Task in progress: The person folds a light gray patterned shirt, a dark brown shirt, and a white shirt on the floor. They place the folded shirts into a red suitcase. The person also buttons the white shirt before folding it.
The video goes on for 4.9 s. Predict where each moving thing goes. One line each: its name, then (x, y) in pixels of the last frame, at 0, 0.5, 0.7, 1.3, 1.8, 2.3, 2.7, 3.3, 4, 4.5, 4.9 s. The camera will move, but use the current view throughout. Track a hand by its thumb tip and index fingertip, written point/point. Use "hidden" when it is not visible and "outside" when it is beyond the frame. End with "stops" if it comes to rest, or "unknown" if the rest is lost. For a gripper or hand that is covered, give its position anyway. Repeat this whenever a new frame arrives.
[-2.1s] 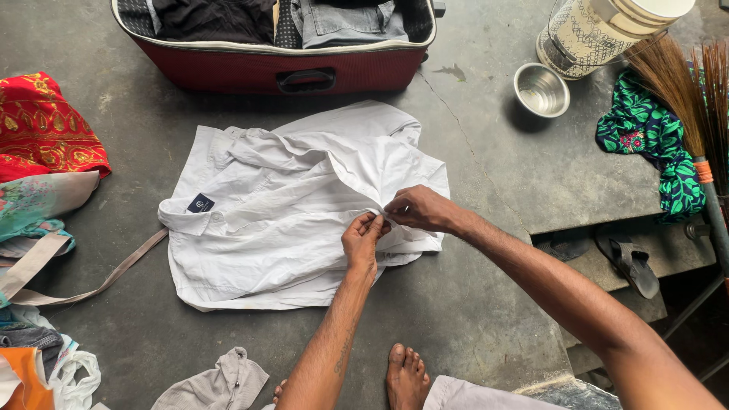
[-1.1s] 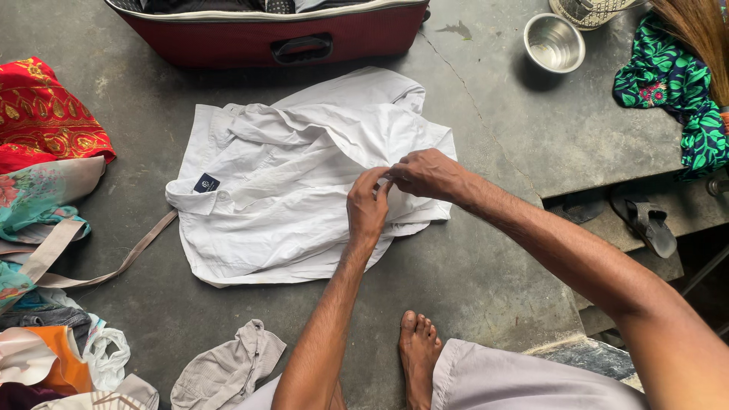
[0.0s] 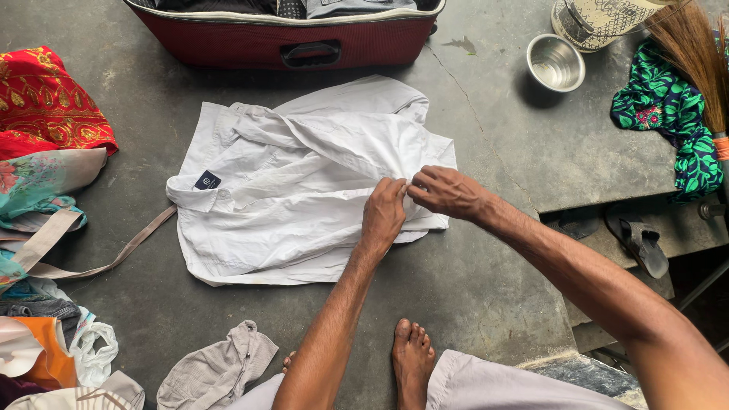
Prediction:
white button-up shirt: (313, 186) (314, 187) (313, 184) (316, 185) (314, 185) (316, 195) (317, 195) (312, 205) stops
left hand: (403, 189)/(404, 183) (375, 194)/(378, 200) (389, 194)/(399, 200) (407, 207)/(401, 204) (382, 197)/(379, 198) (380, 180)/(381, 184) (366, 176)/(366, 180) (366, 192)/(367, 193) (358, 189)/(363, 197) (367, 202)/(367, 208) (374, 216)/(370, 218)
right hand: (419, 192)/(413, 187) (415, 189)/(416, 181) (413, 200)/(409, 182) (389, 195)/(388, 182) (394, 191)/(391, 183) (385, 170)/(385, 168) (378, 182)/(377, 178) (375, 193)/(374, 189) (366, 199)/(368, 197) (373, 189)/(373, 186) (356, 201)/(359, 194)

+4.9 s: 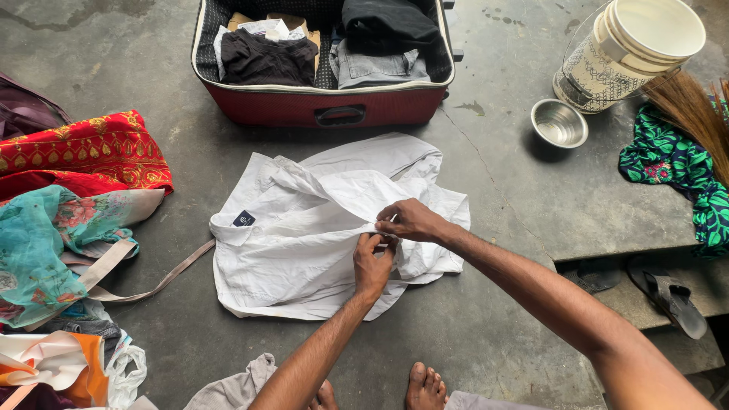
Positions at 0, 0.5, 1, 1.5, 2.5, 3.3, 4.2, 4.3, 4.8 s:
left hand: (396, 242)/(392, 244) (364, 231)/(375, 240) (360, 226)/(364, 233) (367, 226)/(369, 237) (365, 225)/(366, 241) (370, 227)/(369, 239) (385, 252)/(378, 270) (355, 239)/(368, 267) (357, 237)/(357, 242)
right hand: (379, 227)/(383, 222) (380, 223)/(381, 221) (388, 217)/(382, 212) (375, 226)/(375, 220) (376, 235)/(380, 232) (376, 233)/(389, 235) (366, 237)/(377, 238) (365, 235)/(379, 238) (369, 231)/(370, 225)

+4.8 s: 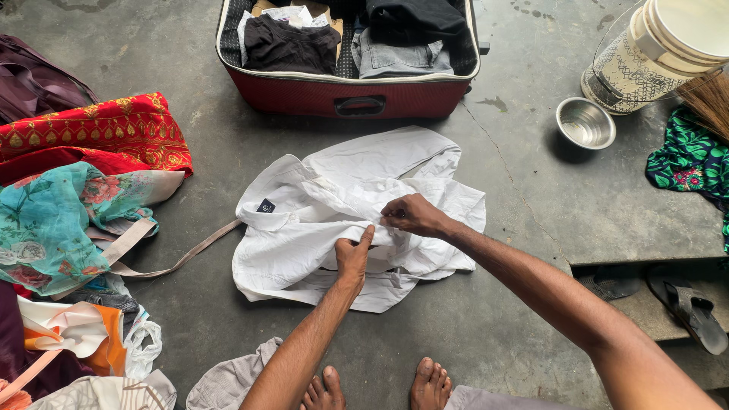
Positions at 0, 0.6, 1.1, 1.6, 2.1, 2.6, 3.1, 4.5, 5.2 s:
left hand: (372, 228)/(372, 233) (375, 226)/(374, 235) (375, 227)/(374, 236) (375, 223)/(377, 239) (373, 215)/(379, 230) (371, 214)/(373, 227) (386, 242)/(381, 243) (349, 222)/(354, 231) (359, 226)/(360, 234)
right hand: (384, 223)/(385, 217) (380, 227)/(379, 222) (381, 230)/(381, 226) (383, 225)/(391, 222) (379, 223)/(387, 214) (381, 214)/(379, 206) (361, 229)/(365, 219) (367, 226)/(365, 213) (368, 228)/(361, 216)

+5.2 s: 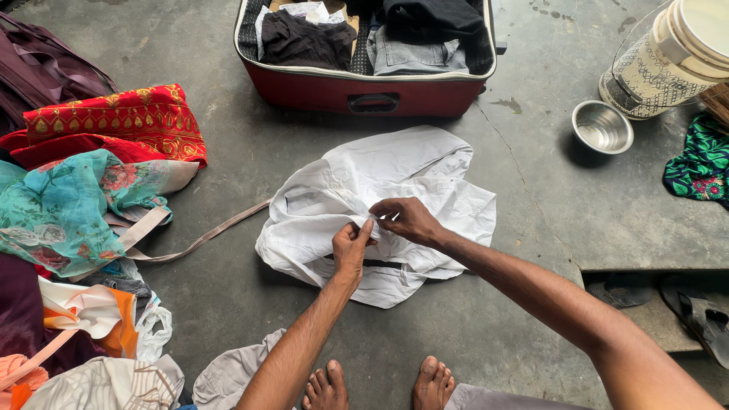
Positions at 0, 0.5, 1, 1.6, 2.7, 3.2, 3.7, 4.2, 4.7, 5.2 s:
left hand: (371, 221)/(372, 229) (370, 219)/(371, 231) (369, 221)/(371, 231) (369, 216)/(374, 230) (368, 228)/(370, 232) (376, 236)/(377, 242) (348, 235)/(349, 235) (354, 238)/(349, 231) (355, 234)/(345, 226) (350, 242)/(348, 236)
right hand: (380, 222)/(373, 211) (382, 217)/(375, 207) (380, 225)/(370, 210) (381, 231)/(371, 197) (377, 220)/(373, 220) (378, 226)/(376, 223) (380, 228)/(374, 219) (376, 232)/(364, 220) (380, 228)/(365, 222) (364, 223)/(368, 223)

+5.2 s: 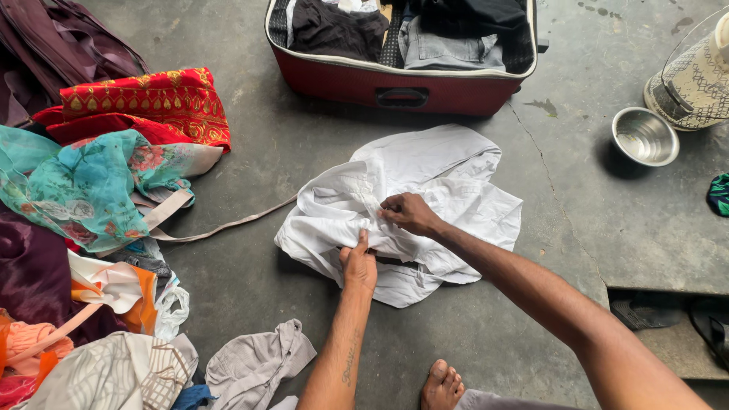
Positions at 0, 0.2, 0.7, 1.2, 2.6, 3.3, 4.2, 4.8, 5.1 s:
left hand: (364, 232)/(362, 226) (362, 232)/(359, 226) (369, 234)/(371, 234) (372, 238)/(371, 239) (375, 251)/(374, 246) (381, 232)/(381, 227) (382, 234)/(383, 229) (361, 228)/(356, 210) (360, 224)/(359, 213)
right hand: (380, 214)/(384, 214) (382, 214)/(377, 206) (378, 228)/(377, 225) (380, 238)/(378, 231) (393, 241)/(391, 236) (391, 232)/(397, 230) (394, 239)/(397, 234) (388, 236)/(382, 223) (377, 213)/(381, 203)

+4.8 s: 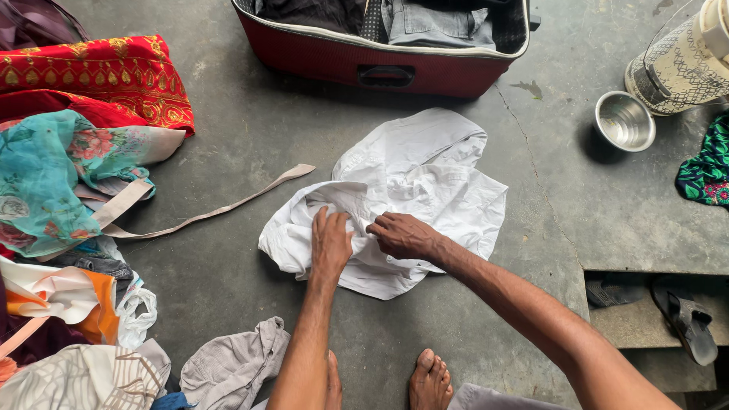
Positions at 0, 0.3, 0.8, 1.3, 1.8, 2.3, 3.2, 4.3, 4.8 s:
white button-up shirt: (388, 205) (393, 205) (403, 213) (403, 218) (402, 224) (406, 224) (404, 227) (402, 224) (399, 220)
left hand: (352, 234)/(346, 216) (350, 230)/(349, 217) (351, 222)/(345, 218) (362, 215)/(362, 220) (370, 222)/(372, 228) (374, 227)/(379, 201) (365, 213)/(364, 205) (321, 207)/(314, 206) (331, 193)/(325, 202)
right hand: (380, 242)/(374, 229) (368, 218)/(372, 207) (368, 205)/(372, 204) (377, 219)/(373, 213) (378, 233)/(376, 223) (379, 233)/(383, 224) (371, 211)/(368, 202) (383, 223)/(379, 222) (361, 242)/(368, 187)

